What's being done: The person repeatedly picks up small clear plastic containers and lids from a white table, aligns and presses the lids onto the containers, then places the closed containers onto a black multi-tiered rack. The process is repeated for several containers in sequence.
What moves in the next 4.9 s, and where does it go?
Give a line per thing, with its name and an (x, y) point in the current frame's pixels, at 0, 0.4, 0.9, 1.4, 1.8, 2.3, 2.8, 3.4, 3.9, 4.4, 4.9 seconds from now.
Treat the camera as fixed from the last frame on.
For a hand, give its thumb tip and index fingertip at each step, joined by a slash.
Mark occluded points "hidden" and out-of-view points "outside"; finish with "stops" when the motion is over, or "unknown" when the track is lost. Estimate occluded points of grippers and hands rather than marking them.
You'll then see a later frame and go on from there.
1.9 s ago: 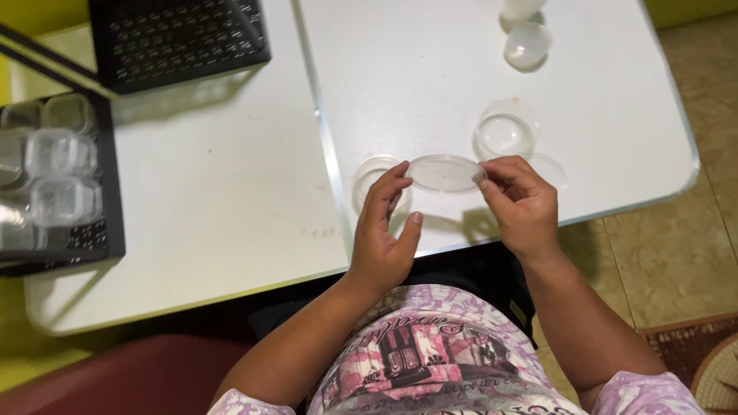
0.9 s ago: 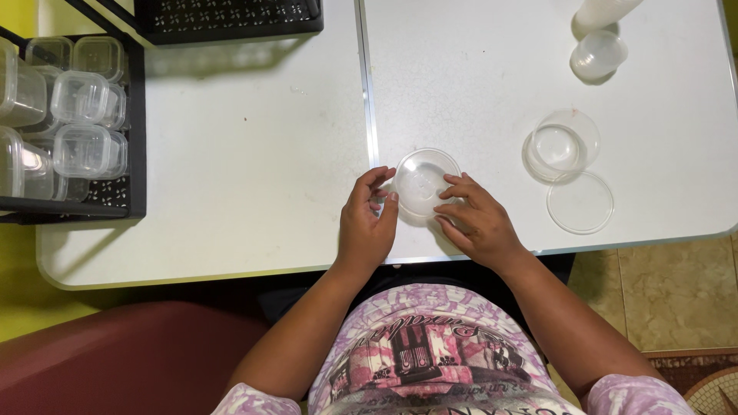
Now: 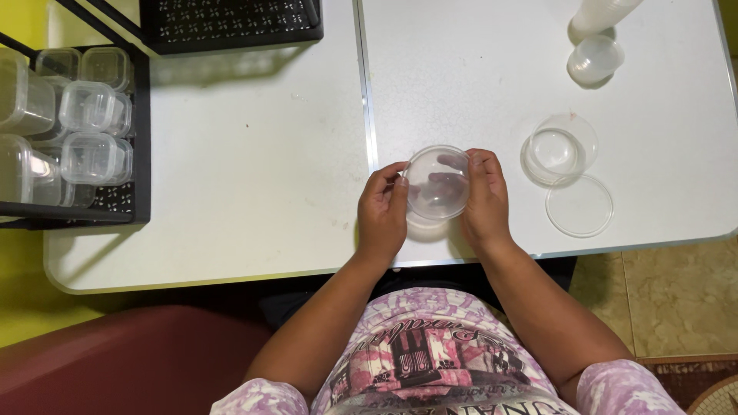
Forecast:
clear round plastic lid: (438, 182) (434, 191) (434, 193) (433, 201) (428, 193) (433, 195) (437, 203) (441, 199) (434, 196) (443, 197) (426, 193)
clear round plastic container: (435, 190) (433, 196) (434, 198) (433, 207) (427, 199) (433, 201) (437, 208) (439, 204) (434, 202) (441, 203) (427, 198)
left hand: (404, 179)/(409, 166) (405, 174)/(417, 165) (408, 182)/(415, 169) (425, 181)/(425, 179) (405, 176)/(404, 173) (412, 175)/(415, 170) (427, 182)/(426, 179) (414, 186)/(418, 178) (413, 177)/(416, 168) (417, 191)/(425, 171) (404, 182)/(404, 174)
right hand: (474, 157)/(459, 156) (460, 162)/(446, 159) (456, 159)/(437, 161) (439, 174)/(430, 174) (463, 168)/(439, 166) (458, 166)/(442, 168) (458, 169)/(443, 175) (476, 162)/(449, 167) (463, 168)/(448, 165) (474, 162)/(450, 168) (459, 166)/(442, 167)

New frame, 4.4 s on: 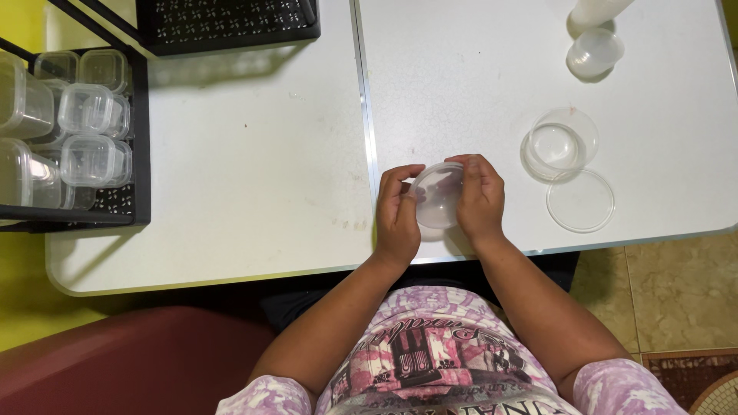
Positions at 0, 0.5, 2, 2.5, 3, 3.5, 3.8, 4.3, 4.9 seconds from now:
clear round plastic lid: (441, 195) (423, 191) (440, 200) (436, 194) (427, 188) (433, 197) (435, 194) (436, 192) (422, 185)
clear round plastic container: (438, 201) (425, 196) (440, 205) (435, 200) (427, 194) (433, 201) (434, 200) (435, 198) (423, 192)
left hand: (414, 189)/(422, 169) (400, 181)/(401, 172) (421, 180)/(428, 170) (409, 179)/(413, 174) (389, 174)/(399, 170) (409, 180)/(424, 172) (401, 179)/(412, 171) (406, 180)/(417, 169) (389, 179)/(399, 163)
right hand: (471, 159)/(447, 166) (456, 164)/(439, 164) (462, 165)/(447, 167) (462, 162)/(439, 164) (448, 175)/(446, 160) (459, 165)/(441, 170) (456, 169)/(457, 159) (459, 164)/(457, 159) (449, 173)/(446, 164)

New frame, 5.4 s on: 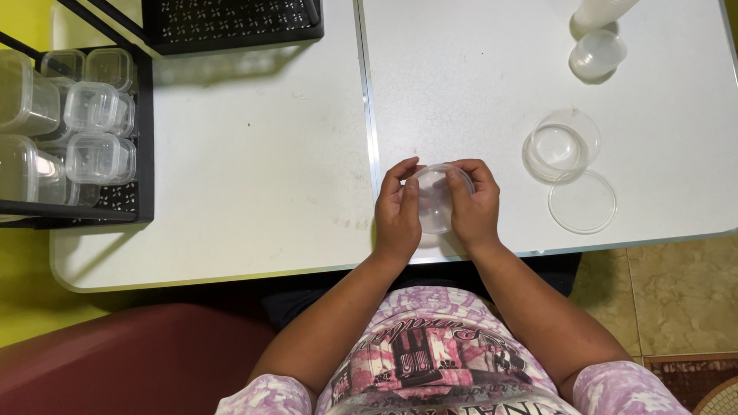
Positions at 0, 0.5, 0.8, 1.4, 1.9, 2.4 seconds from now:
clear round plastic lid: (437, 197) (428, 191) (435, 189) (436, 205) (425, 200) (419, 173)
clear round plastic container: (436, 203) (428, 197) (434, 196) (435, 210) (426, 206) (421, 179)
left hand: (412, 182)/(419, 165) (397, 180)/(407, 170) (403, 193)/(409, 167) (418, 182)/(427, 174) (402, 180)/(406, 169) (398, 218)/(394, 188)
right hand: (451, 171)/(449, 169) (450, 177)/(452, 167) (459, 165)/(447, 157) (447, 177)/(443, 172) (441, 176)/(428, 172) (441, 151)/(432, 148)

